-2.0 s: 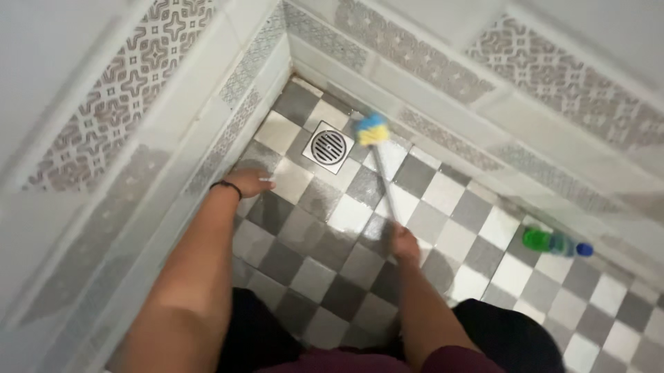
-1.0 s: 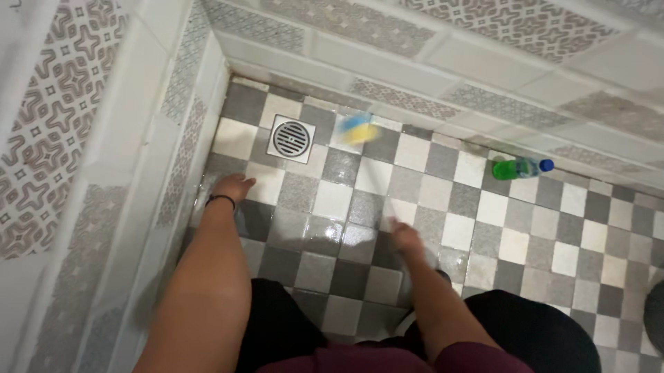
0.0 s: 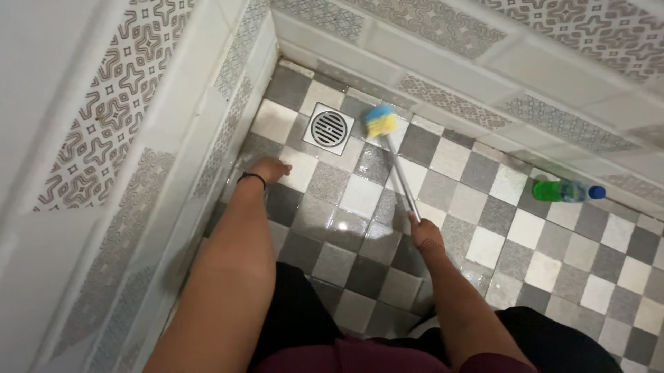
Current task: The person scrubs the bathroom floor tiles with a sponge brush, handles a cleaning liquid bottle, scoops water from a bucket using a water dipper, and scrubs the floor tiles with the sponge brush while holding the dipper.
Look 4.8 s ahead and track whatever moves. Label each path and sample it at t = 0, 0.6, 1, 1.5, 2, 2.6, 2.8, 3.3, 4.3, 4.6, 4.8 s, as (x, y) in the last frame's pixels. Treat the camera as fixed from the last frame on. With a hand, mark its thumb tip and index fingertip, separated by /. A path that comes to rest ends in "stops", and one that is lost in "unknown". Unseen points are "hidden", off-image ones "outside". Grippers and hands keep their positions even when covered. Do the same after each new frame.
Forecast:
long-handled yellow and blue sponge brush: (399, 173) (349, 201) (413, 182) (448, 190) (468, 242) (531, 249) (535, 230) (461, 256) (519, 230) stops
bottle of green cleaning liquid: (564, 192) (564, 192) (564, 192) (564, 192) (564, 192) (564, 192) (564, 192) (564, 192) (564, 192) (588, 172) (532, 184)
blue bottle cap: (597, 192) (597, 192) (597, 192) (597, 192) (597, 192) (597, 192) (597, 192) (597, 192) (597, 192) (610, 166) (547, 176)
left hand: (291, 166)/(284, 171) (289, 158)/(283, 160) (283, 162)/(279, 164) (281, 172)/(271, 168) (321, 190)/(314, 175) (334, 185)/(328, 168) (338, 186)/(332, 169) (356, 185)/(349, 167) (387, 207)/(380, 190) (480, 202)/(473, 187) (540, 206)/(549, 183)
right hand: (403, 214)/(411, 226) (382, 229)/(391, 231) (418, 219)/(425, 233) (467, 208)/(479, 214) (477, 266)/(482, 262) (514, 273)/(513, 281) (513, 258)/(502, 265) (474, 254)/(475, 247) (600, 197)/(644, 202) (604, 174)/(631, 166) (553, 192)/(578, 171)

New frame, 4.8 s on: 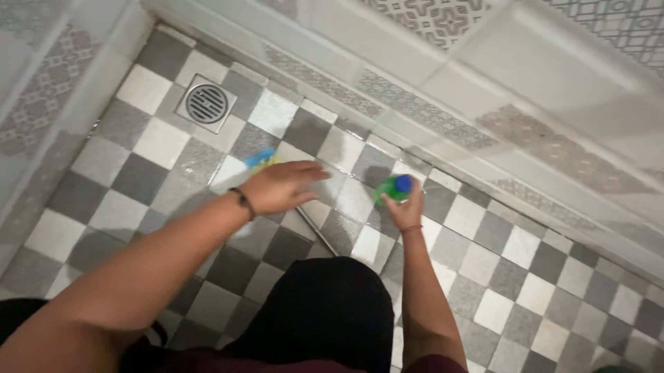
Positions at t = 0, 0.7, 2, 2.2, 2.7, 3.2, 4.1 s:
bottle of green cleaning liquid: (394, 191) (354, 192) (364, 169) (364, 170) (366, 169) (370, 180) (347, 200)
blue bottle cap: (403, 183) (349, 176) (313, 166) (313, 169) (315, 170) (324, 165) (343, 187)
left hand: (318, 197)/(330, 175) (342, 189)/(341, 177) (308, 183)/(302, 168) (307, 187)/(301, 172) (307, 188)/(302, 173) (317, 183)/(314, 164) (340, 205)/(344, 189)
right hand: (384, 194)/(406, 176) (333, 206)/(350, 177) (358, 190)/(370, 164) (358, 190)/(370, 165) (360, 188)/(372, 163) (352, 193)/(368, 166) (330, 216)/(343, 187)

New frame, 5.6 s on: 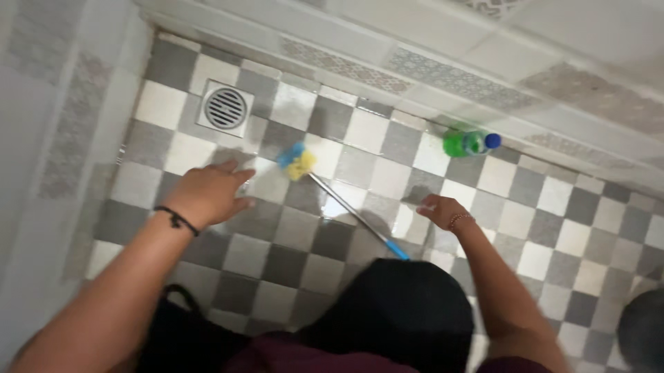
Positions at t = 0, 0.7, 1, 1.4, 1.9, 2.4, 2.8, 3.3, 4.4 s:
long-handled yellow and blue sponge brush: (345, 205) (270, 208) (321, 227) (329, 229) (331, 222) (305, 212) (321, 201) (283, 202) (266, 224)
left hand: (248, 209)/(250, 176) (201, 210)/(205, 184) (200, 203)/(205, 179) (202, 198)/(205, 177) (208, 193)/(207, 171) (209, 192)/(209, 170) (203, 194)/(202, 173) (205, 195)/(204, 173) (218, 185)/(218, 166)
right hand: (419, 208)/(426, 200) (323, 251)/(330, 248) (330, 253)/(329, 254) (338, 246)/(330, 245) (328, 245)/(328, 247) (299, 246)/(305, 249) (312, 231)/(315, 238) (295, 235)/(295, 243) (301, 254)/(310, 252)

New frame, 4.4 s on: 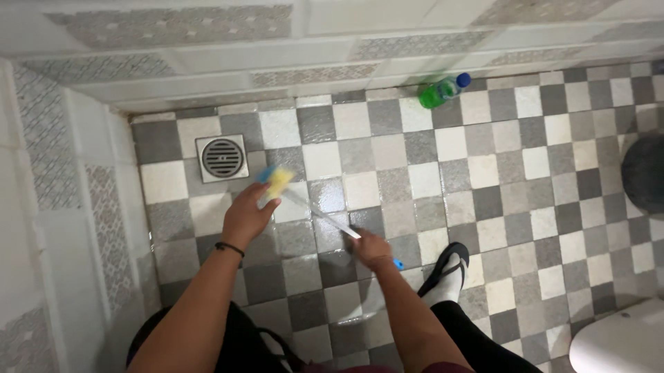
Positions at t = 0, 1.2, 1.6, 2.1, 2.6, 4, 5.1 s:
long-handled yellow and blue sponge brush: (329, 220) (452, 204) (390, 181) (459, 178) (569, 186) (534, 165) (534, 165)
left hand: (279, 200)/(269, 183) (279, 198)/(271, 179) (275, 191)/(270, 170) (311, 203)/(300, 184) (471, 193)/(458, 168) unknown
right hand: (361, 236)/(367, 231) (421, 209)/(409, 221) (392, 210)/(397, 217) (437, 202)/(438, 206) (518, 182)/(512, 185) outside outside

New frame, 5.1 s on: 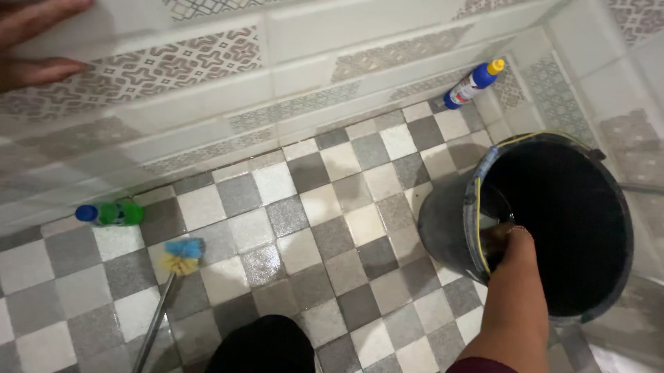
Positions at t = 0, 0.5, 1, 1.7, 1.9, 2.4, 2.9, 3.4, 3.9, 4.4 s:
long-handled yellow and blue sponge brush: (159, 313) (159, 313) (159, 313) (159, 313) (159, 313) (183, 307) outside (77, 339) (174, 309) (215, 292)
pale green water dipper: (492, 212) (531, 197) (387, 213) outside outside outside outside outside outside outside
left hand: (80, 71)/(81, 1) (65, 104)/(85, 49) (163, 151)/(171, 120) outside outside outside outside outside outside outside
right hand: (475, 233)/(480, 242) (530, 201)/(533, 195) (411, 268)/(411, 262) outside outside (183, 325)/(203, 310) outside/(137, 367) (114, 347)/(134, 332) (178, 327)/(195, 329) (211, 316)/(225, 312)

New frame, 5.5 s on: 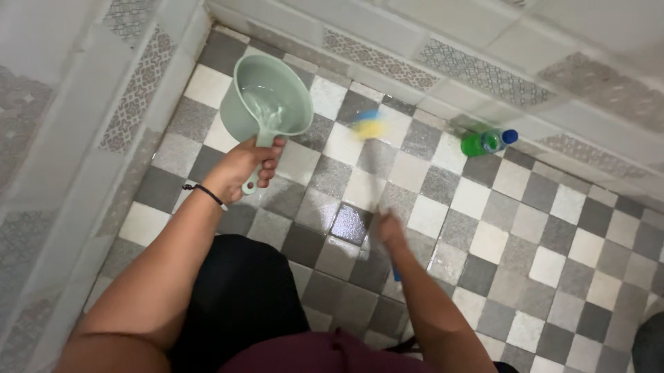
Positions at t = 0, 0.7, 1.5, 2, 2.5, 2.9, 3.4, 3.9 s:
long-handled yellow and blue sponge brush: (380, 190) (315, 225) (431, 220) (405, 202) (366, 190) (384, 153) (349, 143) (291, 183)
pale green water dipper: (268, 100) (270, 96) (268, 96) (253, 94) (242, 88) (163, 130) (146, 207) (150, 204)
left hand: (276, 152)/(280, 144) (276, 149)/(280, 143) (274, 149)/(278, 142) (263, 151)/(268, 142) (249, 148)/(257, 137) (184, 200)/(198, 182) (189, 253)/(191, 237) (208, 233)/(204, 223)
right hand: (375, 207)/(385, 206) (339, 232)/(343, 219) (406, 235)/(413, 235) (393, 215)/(395, 221) (370, 209)/(375, 209) (372, 174)/(377, 173) (346, 161)/(357, 158) (307, 200)/(314, 194)

